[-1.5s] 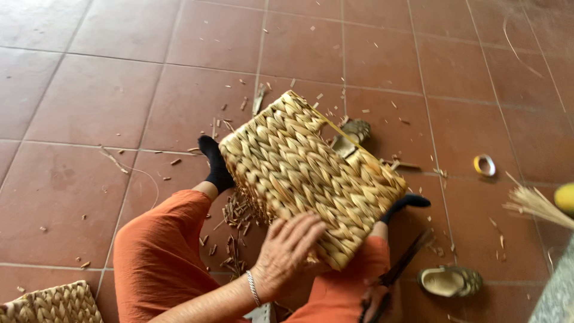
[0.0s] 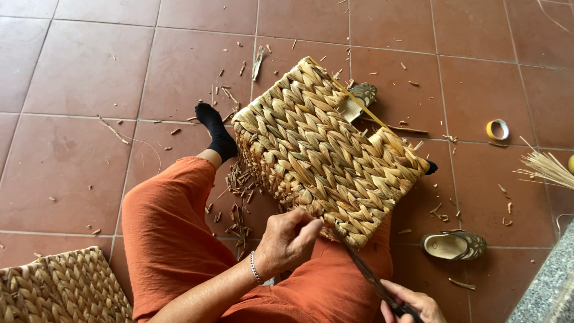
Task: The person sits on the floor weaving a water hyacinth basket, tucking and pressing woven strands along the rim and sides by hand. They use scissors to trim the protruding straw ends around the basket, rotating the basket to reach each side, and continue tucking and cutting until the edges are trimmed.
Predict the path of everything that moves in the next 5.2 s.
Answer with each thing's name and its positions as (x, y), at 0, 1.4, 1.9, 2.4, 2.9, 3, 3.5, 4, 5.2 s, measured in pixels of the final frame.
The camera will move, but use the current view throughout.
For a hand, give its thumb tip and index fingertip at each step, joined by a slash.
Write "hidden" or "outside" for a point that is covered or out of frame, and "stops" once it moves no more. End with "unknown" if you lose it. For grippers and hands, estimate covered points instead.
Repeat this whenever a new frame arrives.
woven water hyacinth basket with yellow rim: (325, 153) (324, 154) (324, 152) (313, 148) (314, 147) (316, 146) (320, 152) (323, 151) (300, 176)
large black scissors: (377, 284) (351, 270) (385, 287) (387, 262) (366, 236) (370, 235) (371, 237) (397, 237) (395, 259)
left hand: (319, 224)/(310, 229) (303, 229)/(300, 231) (289, 234)/(296, 225) (329, 193)/(337, 194) (334, 185)/(334, 182) (336, 186)/(335, 182) (341, 155)/(338, 157) (320, 165)/(319, 163) (284, 235)/(293, 217)
right hand: (409, 319)/(384, 284) (369, 286)/(344, 277) outside/(388, 274) (373, 299)/(405, 251) (353, 267)/(376, 216) (354, 269)/(381, 215) (362, 261)/(384, 221) (381, 265)/(415, 229) (371, 273)/(405, 244)

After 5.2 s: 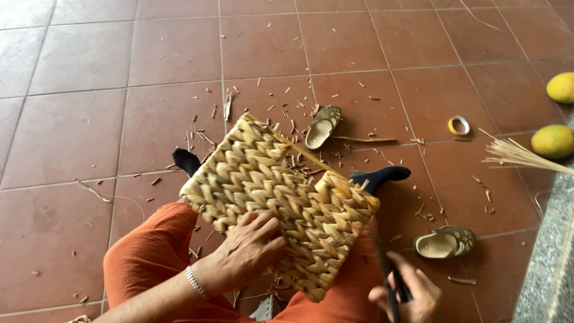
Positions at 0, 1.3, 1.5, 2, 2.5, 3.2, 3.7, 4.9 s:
woven water hyacinth basket with yellow rim: (280, 205) (258, 231) (258, 232) (258, 231) (259, 232) (261, 236) stops
large black scissors: (387, 269) (370, 254) (373, 257) (376, 260) (369, 257) (376, 266) (377, 262) (377, 258)
left hand: (275, 267)/(280, 247) (255, 295)/(256, 284) (255, 298)/(255, 286) (258, 294)/(258, 283) (256, 297)/(257, 287) (267, 290)/(260, 282) (276, 230)/(300, 212) (281, 248)/(290, 220)
right hand: (368, 288)/(394, 252) (357, 276)/(385, 237) (359, 288)/(381, 241) (363, 291)/(392, 243) (358, 286)/(385, 241) (367, 297)/(386, 255) (364, 291)/(384, 255) (365, 285)/(386, 250)

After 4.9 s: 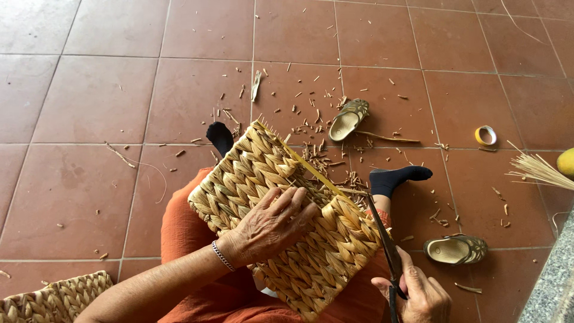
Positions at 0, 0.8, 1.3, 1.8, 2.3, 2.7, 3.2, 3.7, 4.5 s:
woven water hyacinth basket with yellow rim: (287, 218) (290, 216) (291, 218) (289, 218) (289, 218) (290, 218) (289, 220) (278, 216) (270, 213)
large black scissors: (391, 253) (390, 255) (392, 250) (391, 254) (389, 253) (395, 257) (392, 261) (374, 265) (381, 308)
left hand: (301, 230)/(315, 204) (276, 206)/(287, 186) (283, 199)/(294, 181) (276, 210)/(288, 185) (279, 199)/(285, 184) (282, 202)/(294, 189) (277, 215)/(290, 192) (328, 228)/(349, 208) (318, 232)/(315, 225)
right hand: (375, 277)/(401, 246) (374, 276)/(399, 250) (388, 272)/(399, 248) (383, 274)/(398, 251) (399, 270)/(398, 251) (389, 281)/(404, 258) (382, 279)/(401, 255) (359, 282)/(378, 254) (375, 306)/(383, 309)

